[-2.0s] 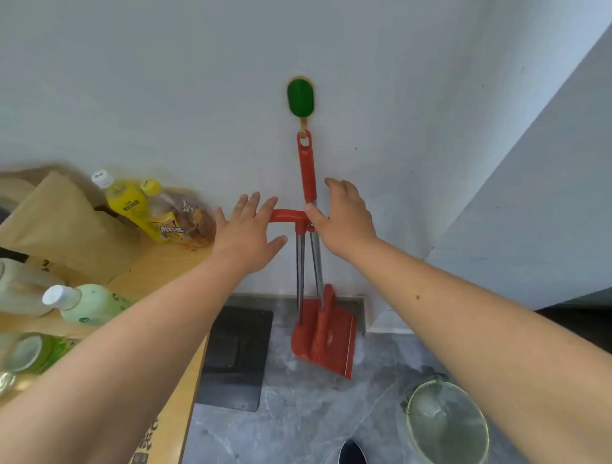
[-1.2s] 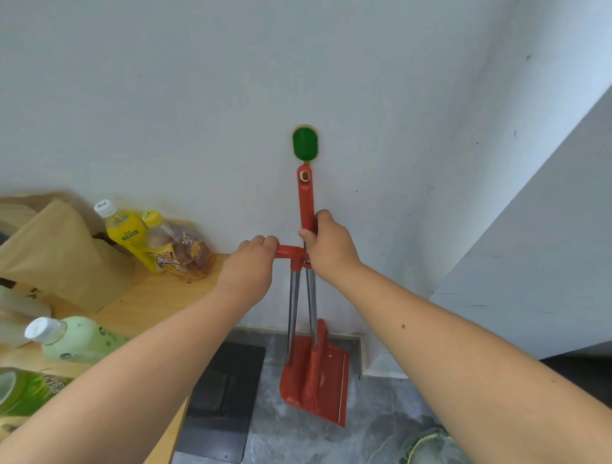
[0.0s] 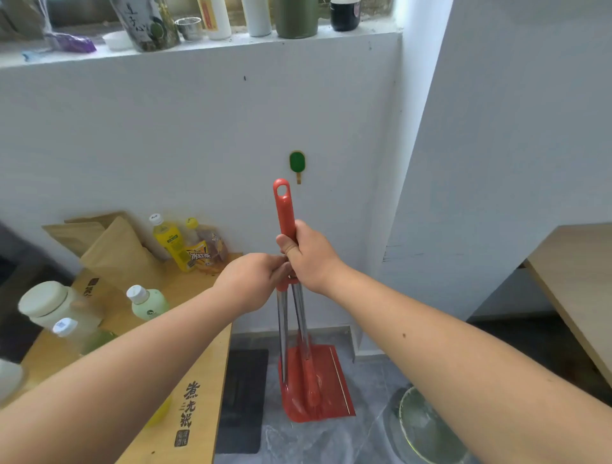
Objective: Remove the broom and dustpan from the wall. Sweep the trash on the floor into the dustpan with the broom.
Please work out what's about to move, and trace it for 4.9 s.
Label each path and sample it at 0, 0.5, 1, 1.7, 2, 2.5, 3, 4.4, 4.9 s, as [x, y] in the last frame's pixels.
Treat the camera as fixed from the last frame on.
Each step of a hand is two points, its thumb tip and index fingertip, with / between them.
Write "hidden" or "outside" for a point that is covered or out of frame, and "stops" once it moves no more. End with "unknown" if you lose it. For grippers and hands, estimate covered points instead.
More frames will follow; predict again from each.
red broom: [300, 311] [269, 431] outside outside outside outside hidden outside outside
red long-handled dustpan: [314, 385] outside outside hidden hidden hidden hidden hidden hidden
left hand: [290, 259]/[288, 280] [246, 369]/[238, 384] outside unknown
right hand: [278, 233]/[284, 242] [244, 335]/[257, 336] outside outside outside unknown

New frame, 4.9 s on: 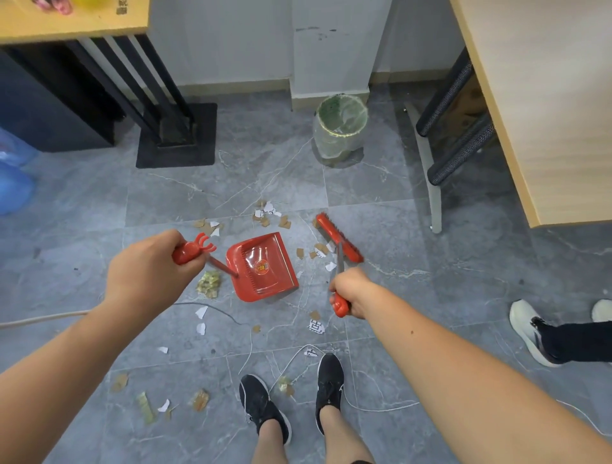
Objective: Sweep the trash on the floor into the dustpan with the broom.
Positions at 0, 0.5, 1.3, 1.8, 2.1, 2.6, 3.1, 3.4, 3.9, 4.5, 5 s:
red broom: [340, 254] [278, 289] [179, 335] [214, 258] [246, 213] [211, 228] [151, 261] [137, 268] [131, 286] [132, 347] [120, 374]
red long-handled dustpan: [261, 267] [213, 297] [104, 369] [111, 335] [142, 285] [132, 275] [43, 338] [9, 363] outside [14, 428] outside
paper and cardboard scraps: [317, 251] [251, 266] [153, 359] [126, 292] [126, 292] [178, 227] [140, 289] [146, 296] [162, 299] [183, 322] [193, 335]
left hand: [204, 251]/[180, 261] [150, 292]/[124, 303] [48, 362]/[24, 383] [63, 322]/[48, 339] [107, 274]/[90, 290] [96, 268]/[78, 285] outside outside outside outside outside
right hand: [339, 293]/[333, 288] [284, 335]/[273, 331] [195, 351]/[191, 345] [231, 282]/[233, 276] [254, 246]/[255, 241] [219, 259]/[217, 256] [163, 300]/[158, 296] [145, 305]/[142, 302] [155, 325]/[152, 322] [171, 380]/[169, 371] [168, 404]/[165, 398]

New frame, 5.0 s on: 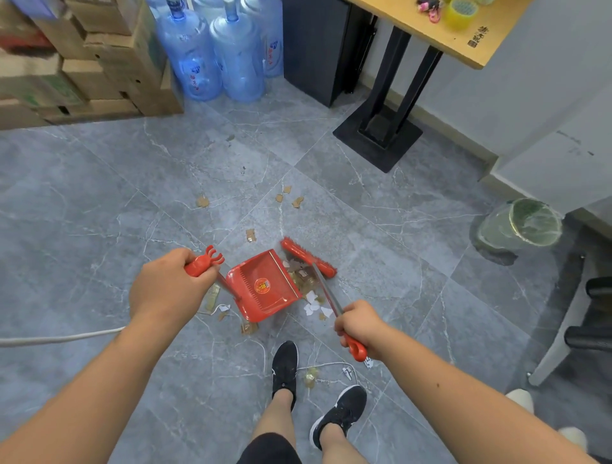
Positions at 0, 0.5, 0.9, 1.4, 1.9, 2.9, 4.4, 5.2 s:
red broom: [323, 283] [355, 305] [365, 389] outside outside outside outside outside
red long-handled dustpan: [262, 285] [273, 295] [257, 421] outside outside outside outside outside
paper and cardboard scraps: [308, 284] [306, 295] [306, 295] [298, 298] [296, 280] stops
left hand: [217, 261]/[200, 273] [195, 270]/[171, 281] [143, 407]/[107, 416] outside outside outside [155, 429]/[135, 417] outside
right hand: [342, 332]/[340, 325] [367, 364]/[366, 356] [382, 454]/[378, 443] outside outside outside outside outside

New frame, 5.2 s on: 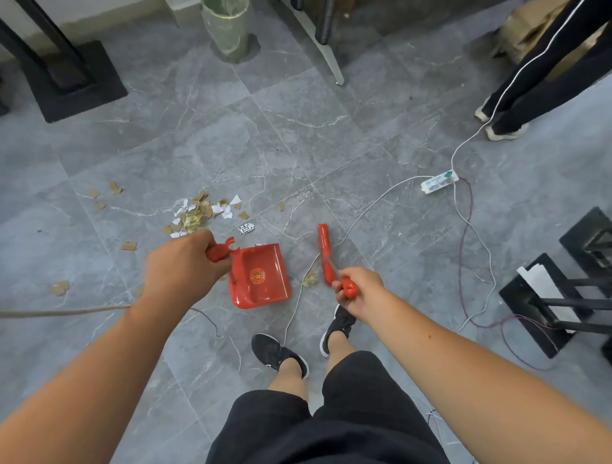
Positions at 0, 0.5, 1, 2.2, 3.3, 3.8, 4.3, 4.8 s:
red broom: [330, 264] [326, 285] [285, 252] [192, 253] [235, 167] [173, 188] [94, 188] [22, 146]
red long-handled dustpan: [257, 276] [251, 281] [218, 298] [132, 316] [169, 191] [112, 210] [2, 280] outside
paper and cardboard scraps: [199, 216] [199, 216] [199, 216] [199, 216] [199, 216] [128, 183] [183, 224] [183, 224]
left hand: [227, 252]/[211, 259] [225, 268]/[210, 272] [193, 280]/[176, 290] [87, 303]/[68, 321] [125, 202]/[114, 213] [74, 234]/[61, 248] outside outside
right hand: [338, 280]/[337, 275] [322, 309]/[322, 306] [296, 284]/[294, 286] [213, 270]/[212, 267] [243, 201]/[240, 197] [201, 208]/[200, 202] [139, 213]/[131, 208] [60, 161]/[57, 155]

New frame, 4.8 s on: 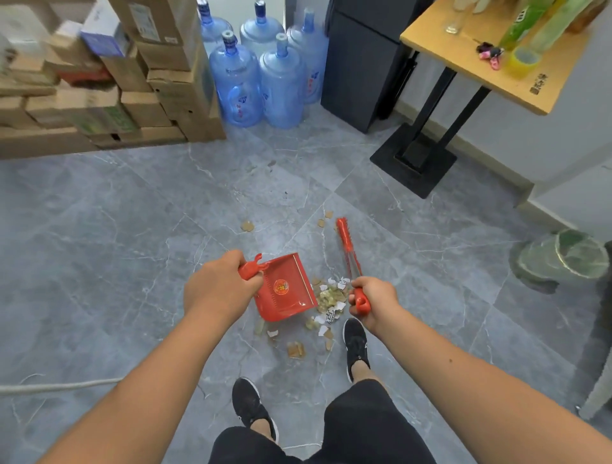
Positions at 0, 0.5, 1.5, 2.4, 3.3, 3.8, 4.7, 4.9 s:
red broom: [352, 261] [376, 197] [363, 275] [387, 353] [390, 350] [367, 318] [270, 188] [266, 192]
red long-handled dustpan: [281, 286] [333, 233] [328, 309] [354, 424] [352, 405] [321, 407] [259, 283] [257, 282]
paper and cardboard scraps: [328, 299] [328, 299] [330, 299] [334, 320] [331, 322] [324, 320] stops
left hand: [259, 270]/[243, 276] [312, 225]/[298, 236] [291, 315]/[278, 331] [315, 418]/[300, 441] [325, 385]/[308, 404] [291, 385]/[275, 410] [217, 318]/[211, 340] [220, 312]/[211, 331]
right hand: [351, 292]/[356, 290] [379, 222]/[381, 218] [400, 306]/[393, 304] [435, 387]/[425, 387] [409, 374]/[407, 376] [389, 337]/[394, 338] [299, 196]/[295, 195] [293, 200]/[287, 197]

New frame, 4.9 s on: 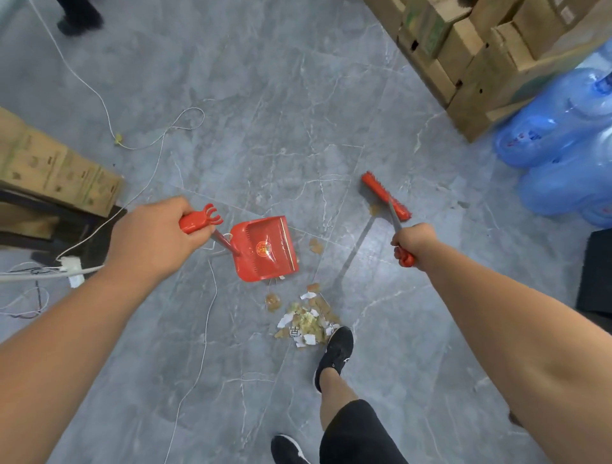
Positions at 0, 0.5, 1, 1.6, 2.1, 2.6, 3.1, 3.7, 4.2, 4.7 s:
red broom: [394, 214] [356, 239] [302, 282] [244, 350] [244, 379] [191, 378] [101, 400] [74, 402] [133, 394] [196, 410]
red long-handled dustpan: [262, 249] [264, 276] [198, 309] [74, 362] [83, 423] [39, 448] outside outside outside [47, 457]
paper and cardboard scraps: [308, 320] [308, 320] [308, 320] [308, 320] [288, 335] [248, 349] [248, 349] [248, 349] [248, 349] [259, 356]
left hand: [214, 225]/[194, 224] [212, 247]/[187, 248] [138, 291]/[109, 298] [10, 355]/outside outside outside outside outside outside outside
right hand: [398, 249]/[399, 241] [357, 277]/[355, 270] [309, 327]/[310, 321] [257, 409]/[263, 404] [257, 425]/[264, 415] [207, 428]/[210, 421] [116, 433]/[123, 422] [85, 424]/[94, 412] [150, 411]/[153, 405] [217, 433]/[218, 433]

